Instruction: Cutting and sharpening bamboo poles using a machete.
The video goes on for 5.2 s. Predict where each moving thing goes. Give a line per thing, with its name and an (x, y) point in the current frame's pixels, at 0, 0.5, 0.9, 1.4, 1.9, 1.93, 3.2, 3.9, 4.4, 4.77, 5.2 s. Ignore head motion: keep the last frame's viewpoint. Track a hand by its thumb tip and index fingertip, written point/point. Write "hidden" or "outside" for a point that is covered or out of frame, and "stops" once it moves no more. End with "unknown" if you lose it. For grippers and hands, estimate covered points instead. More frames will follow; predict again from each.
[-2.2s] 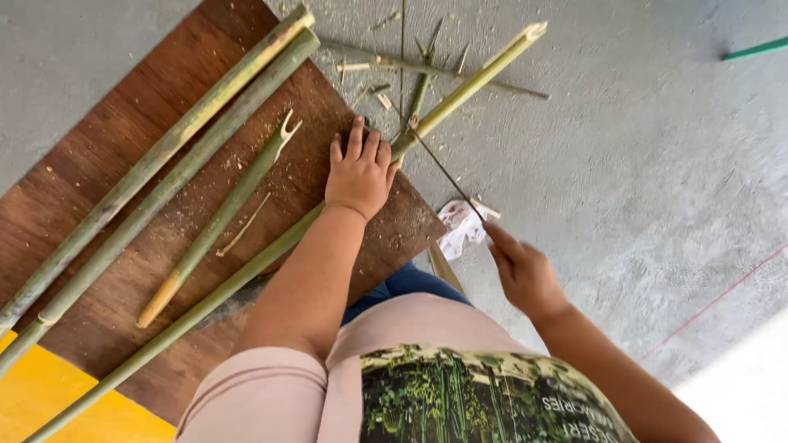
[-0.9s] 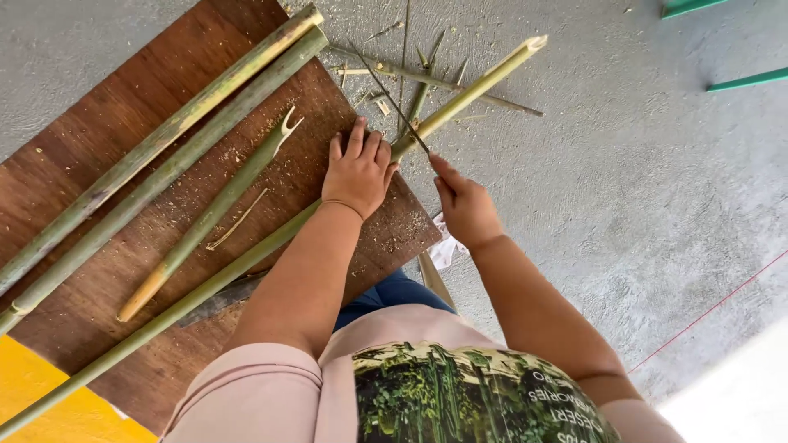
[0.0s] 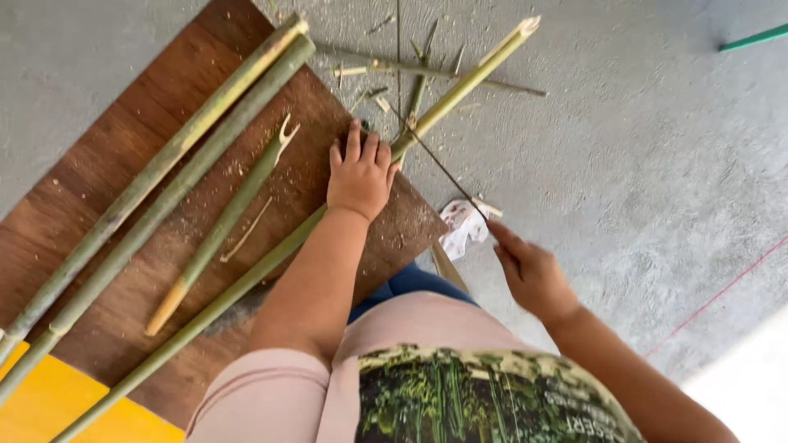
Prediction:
narrow hand saw with gray handle: (468, 199) (471, 211) (434, 154) (414, 130) (409, 126) (414, 129) (472, 192) (442, 162) (468, 189) (462, 188) (408, 136)
right hand: (492, 239)/(485, 213) (497, 256)/(490, 227) (468, 215)/(459, 185) (455, 190)/(441, 159) (452, 179)/(438, 149) (459, 188)/(445, 158) (496, 248)/(495, 207) (479, 200)/(475, 180) (493, 216)/(485, 195) (501, 236)/(493, 210) (446, 182)/(443, 160)

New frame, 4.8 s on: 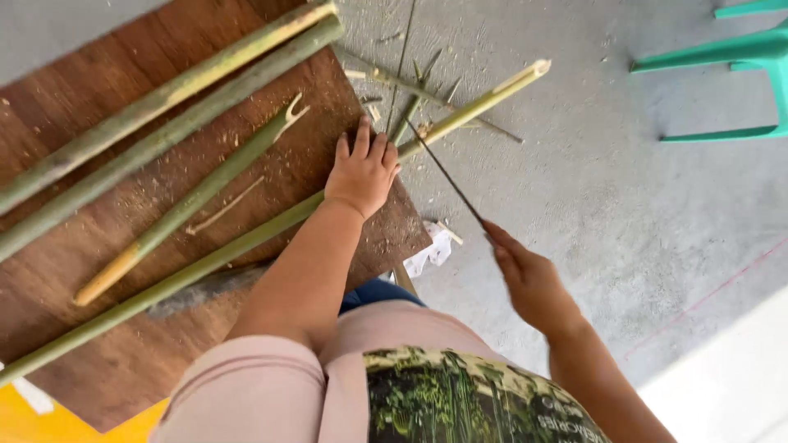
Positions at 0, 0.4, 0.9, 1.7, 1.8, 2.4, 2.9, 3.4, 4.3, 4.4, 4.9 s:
narrow hand saw with gray handle: (465, 201) (422, 140) (412, 131) (483, 196) (444, 156) (429, 150) (432, 156) (447, 183) (486, 221) (488, 223) (500, 221)
left hand: (398, 170)/(390, 144) (397, 168)/(391, 140) (395, 167)/(389, 139) (399, 171)/(401, 140) (400, 173)/(403, 141) (402, 176)/(406, 146) (398, 176)/(402, 145) stops
right hand: (498, 252)/(490, 226) (453, 192)/(450, 170) (444, 182)/(441, 159) (510, 238)/(502, 211) (471, 202)/(468, 177) (460, 200)/(456, 174) (466, 196)/(458, 167) (480, 239)/(470, 206) (526, 275)/(518, 239) (528, 281)/(518, 246) (537, 282)/(530, 245)

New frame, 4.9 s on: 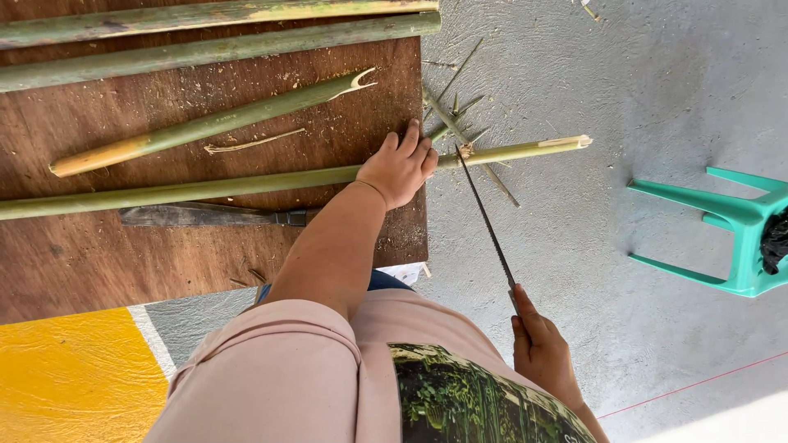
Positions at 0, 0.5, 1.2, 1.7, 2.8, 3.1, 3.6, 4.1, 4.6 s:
narrow hand saw with gray handle: (500, 255) (491, 230) (469, 175) (471, 174) (489, 220) (466, 158) (467, 157) (465, 167) (466, 166)
right hand: (515, 320)/(519, 285) (505, 294)/(507, 260) (486, 245)/(489, 212) (483, 227)/(488, 203) (505, 269)/(505, 239) (482, 213)/(482, 188) (481, 213)/(480, 188) (486, 218)/(484, 193) (485, 221)/(485, 195)

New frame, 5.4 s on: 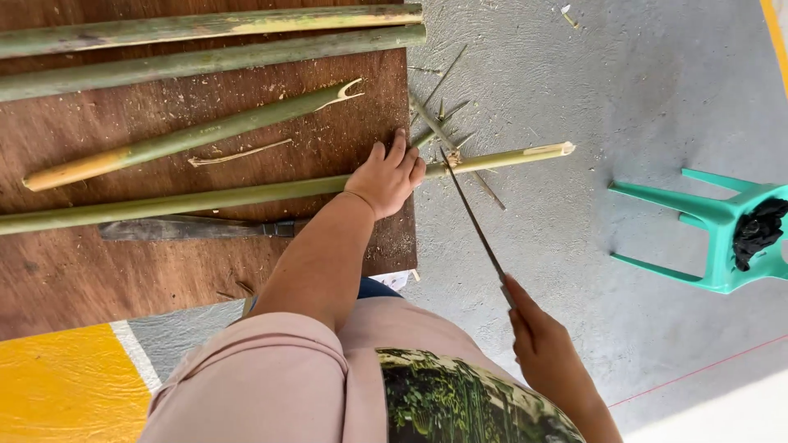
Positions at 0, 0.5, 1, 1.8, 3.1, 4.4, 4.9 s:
narrow hand saw with gray handle: (485, 244) (487, 249) (474, 224) (442, 158) (473, 234) (445, 154) (481, 239)
right hand: (507, 299)/(502, 264) (506, 299)/(500, 264) (485, 270)/(487, 240) (464, 212)/(463, 193) (487, 293)/(483, 260) (457, 207)/(458, 179) (490, 304)/(489, 266)

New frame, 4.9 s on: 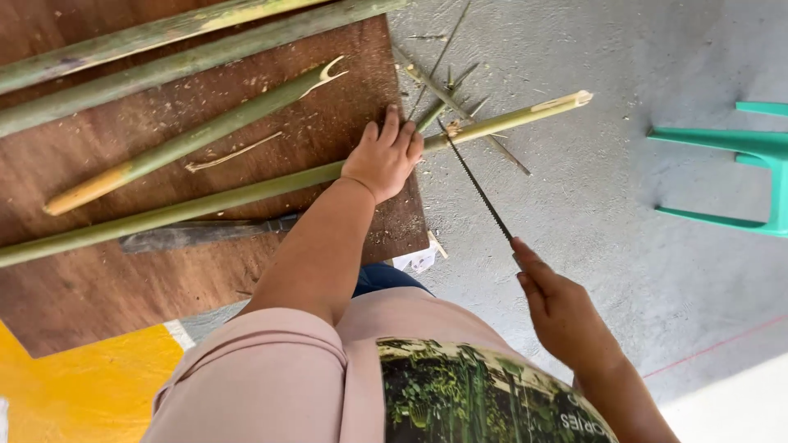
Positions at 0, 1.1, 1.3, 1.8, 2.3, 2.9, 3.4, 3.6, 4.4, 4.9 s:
narrow hand saw with gray handle: (495, 214) (452, 143) (457, 151) (453, 146) (458, 156) (487, 214) (455, 150) (495, 218) (442, 123) (450, 142)
right hand: (511, 280)/(506, 241) (478, 206)/(473, 180) (481, 215)/(474, 196) (478, 207)/(472, 186) (481, 223)/(479, 201) (515, 270)/(503, 252) (477, 207)/(472, 192) (516, 274)/(507, 255) (458, 179)/(456, 166) (467, 201)/(464, 186)

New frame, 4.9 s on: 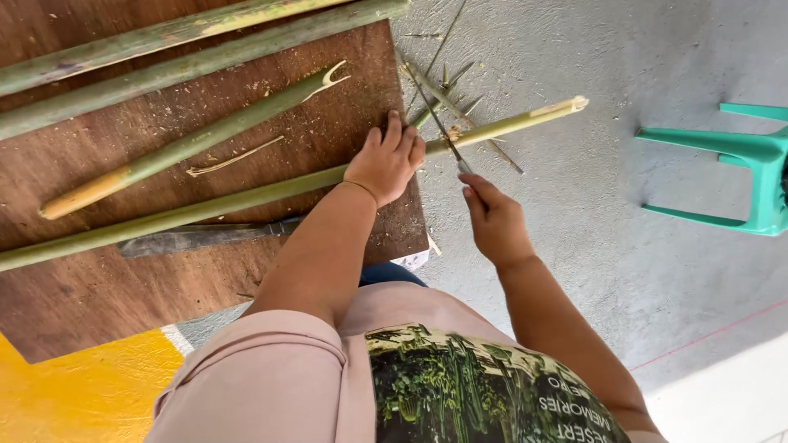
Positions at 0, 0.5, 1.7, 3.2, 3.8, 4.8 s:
narrow hand saw with gray handle: (448, 143) (453, 157) (455, 158) (440, 141) (451, 168) (445, 143)
right hand: (467, 201)/(464, 186) (482, 213)/(485, 191) (486, 211)/(481, 190) (468, 202)/(466, 181) (474, 229)/(474, 204) (460, 209)/(463, 184)

